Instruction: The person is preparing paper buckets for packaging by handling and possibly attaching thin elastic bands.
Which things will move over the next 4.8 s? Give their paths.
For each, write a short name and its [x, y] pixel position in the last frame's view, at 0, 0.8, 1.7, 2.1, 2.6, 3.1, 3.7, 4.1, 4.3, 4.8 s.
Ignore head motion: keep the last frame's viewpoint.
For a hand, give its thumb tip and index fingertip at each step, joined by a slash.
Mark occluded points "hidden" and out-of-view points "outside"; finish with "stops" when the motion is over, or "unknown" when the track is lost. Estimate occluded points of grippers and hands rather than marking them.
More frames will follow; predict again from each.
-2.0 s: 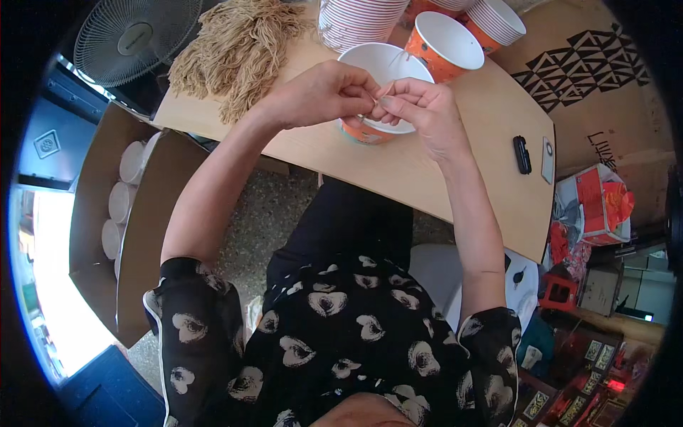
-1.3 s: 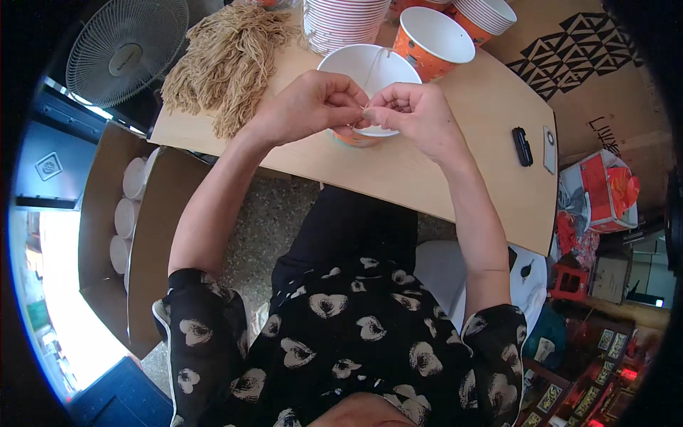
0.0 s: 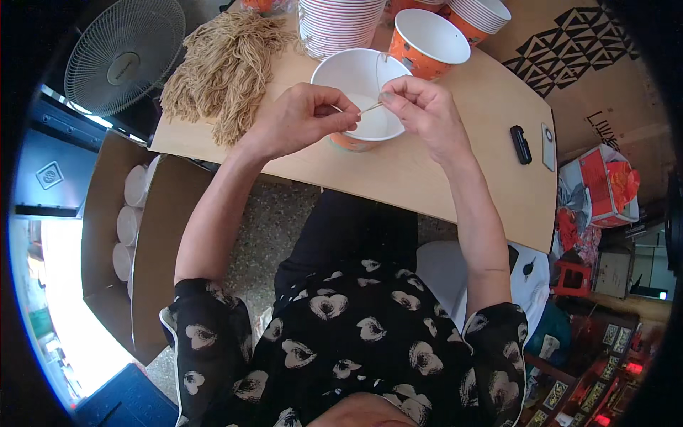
thin tan twine strand: [371, 108] [356, 101] [348, 106] [352, 106] stops
left hand: [352, 120]/[354, 117] [350, 117]/[353, 100] [344, 110]/[345, 99] [339, 110]/[341, 104] [341, 110]/[344, 111] [346, 112]/[345, 110] [344, 107]/[348, 108] stops
right hand: [385, 96]/[379, 96] [365, 89]/[356, 89] [350, 98]/[352, 103] [358, 103]/[358, 104] [367, 106]/[364, 98] [355, 119]/[357, 115] [366, 114]/[361, 107] [360, 119]/[360, 110] [360, 116]/[360, 110] [365, 110]/[363, 109]

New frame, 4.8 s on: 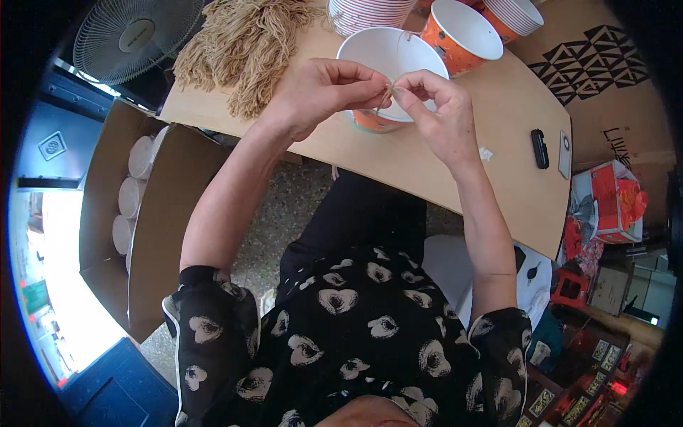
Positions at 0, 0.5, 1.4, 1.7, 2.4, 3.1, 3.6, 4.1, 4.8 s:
thin tan twine strand: [390, 89] [405, 84] [413, 86] [409, 95] [396, 88] [402, 93] [394, 95] [392, 94] [395, 99]
left hand: [380, 86]/[384, 85] [395, 97]/[400, 92] [404, 109]/[409, 108] [398, 92]/[409, 101] [387, 94]/[399, 80] [391, 97]/[396, 89] [389, 97]/[402, 98] [384, 94]/[398, 79] [390, 101]/[396, 92]
right hand: [399, 93]/[397, 92] [412, 74]/[409, 78] [432, 68]/[427, 71] [425, 79]/[423, 79] [422, 90]/[419, 85] [414, 100]/[406, 93] [410, 90]/[408, 83] [409, 94]/[404, 88] [402, 98]/[400, 93]

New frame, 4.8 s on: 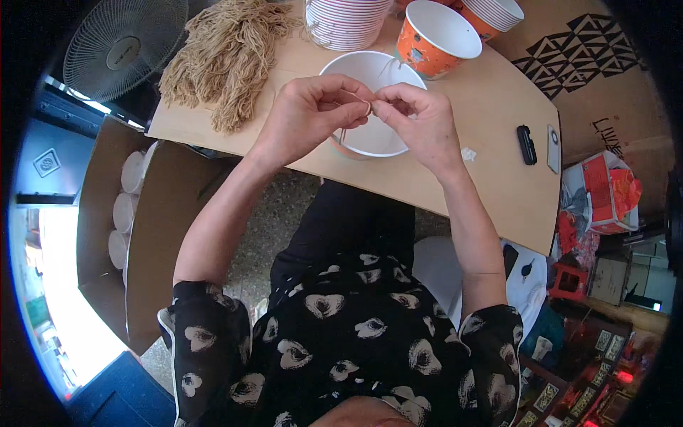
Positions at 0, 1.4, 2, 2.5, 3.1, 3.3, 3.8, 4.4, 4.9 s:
left hand: [363, 109]/[369, 99] [360, 111]/[362, 100] [355, 103]/[356, 100] [354, 97]/[354, 99] [357, 105]/[357, 106] [357, 106]/[357, 107] [359, 108]/[360, 104] [351, 101]/[354, 98] [352, 105]/[352, 99]
right hand: [376, 105]/[374, 99] [370, 101]/[367, 97] [371, 106]/[369, 101] [366, 112]/[364, 106] [368, 108]/[366, 111] [368, 105]/[367, 110] [369, 101]/[368, 108] [383, 89]/[370, 90] [367, 101]/[358, 97]

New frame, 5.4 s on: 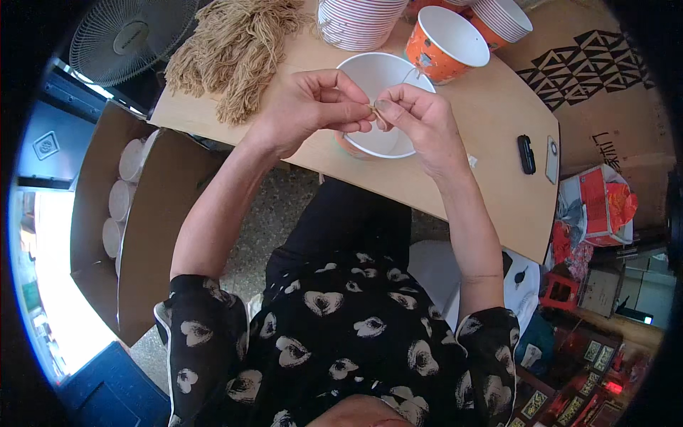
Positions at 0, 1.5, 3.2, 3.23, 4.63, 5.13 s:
thin tan twine strand: [374, 109] [375, 102] [381, 104] [381, 104] [391, 92] [390, 128]
left hand: [364, 110]/[365, 103] [361, 104]/[365, 97] [365, 111]/[365, 116] [365, 111]/[365, 116] [341, 113]/[338, 105] [337, 117]/[339, 112]
right hand: [380, 104]/[374, 106] [384, 94]/[379, 98] [393, 88]/[389, 94] [394, 87]/[390, 92] [438, 83]/[442, 83] [430, 149]/[440, 141]

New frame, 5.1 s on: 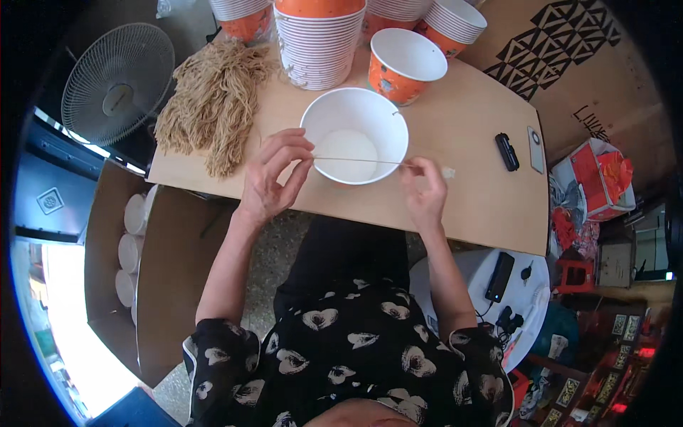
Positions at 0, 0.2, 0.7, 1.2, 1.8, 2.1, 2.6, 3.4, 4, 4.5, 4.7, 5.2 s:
orange Halloween paper bucket: [353, 136] [349, 133] [370, 84] outside outside outside stops
orange Halloween paper bucket: [407, 64] [407, 64] [407, 64] [407, 64] [407, 64] [407, 64] [408, 96] [386, 132] [386, 132] [386, 132] [385, 126] [377, 124]
thin tan twine strand: hidden hidden hidden [257, 147] [257, 147] [257, 147] [257, 147] [265, 169] [388, 226] [430, 188] [418, 173] [409, 159]
left hand: [307, 161]/[306, 156] [309, 167]/[310, 155] [287, 79]/[286, 68] outside [274, 2]/outside [270, 22]/[267, 15] [336, 149]/[338, 143] [286, 195]/[282, 195] [391, 225]/[393, 210] [370, 176]/[381, 154] [395, 176]/[407, 154] [397, 153]/[406, 142]
right hand: [401, 171]/[409, 162] [384, 176]/[394, 156] [396, 142]/[424, 96] unknown

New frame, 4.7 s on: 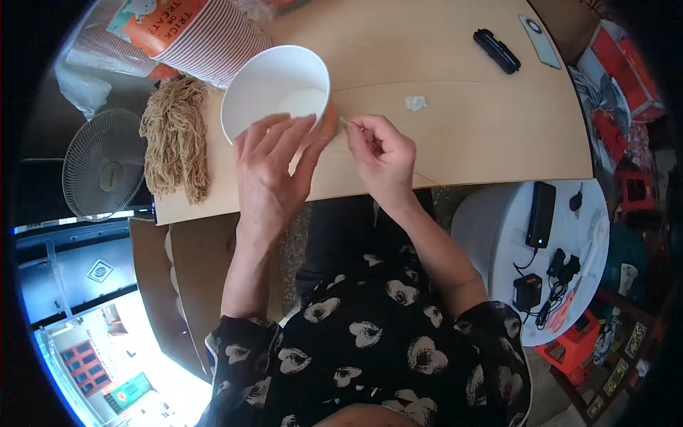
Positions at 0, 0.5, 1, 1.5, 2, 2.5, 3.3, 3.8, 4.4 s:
orange Halloween paper bucket: [277, 98] [277, 98] [280, 95] [274, 105] [274, 111] [273, 111] [236, 145] [230, 137] [224, 142]
thin tan twine strand: [350, 126] [333, 115] [331, 115] [328, 118] [313, 100] [337, 99] [333, 107] [320, 112] [317, 107]
left hand: [313, 146]/[307, 117] [307, 118]/[315, 99] [317, 116]/[324, 106] [317, 117]/[319, 113] [292, 101]/[294, 93] [342, 125]/[343, 84] [337, 138]/[338, 115] [305, 112]/[319, 122] [301, 112]/[311, 119]
right hand: [349, 129]/[352, 129] [338, 119]/[338, 118] [335, 122]/[338, 119] [344, 119]/[340, 117] [330, 104]/[323, 93] [340, 92]/[337, 85] [338, 102]/[337, 96] [333, 109]/[331, 101] [327, 105]/[328, 102]

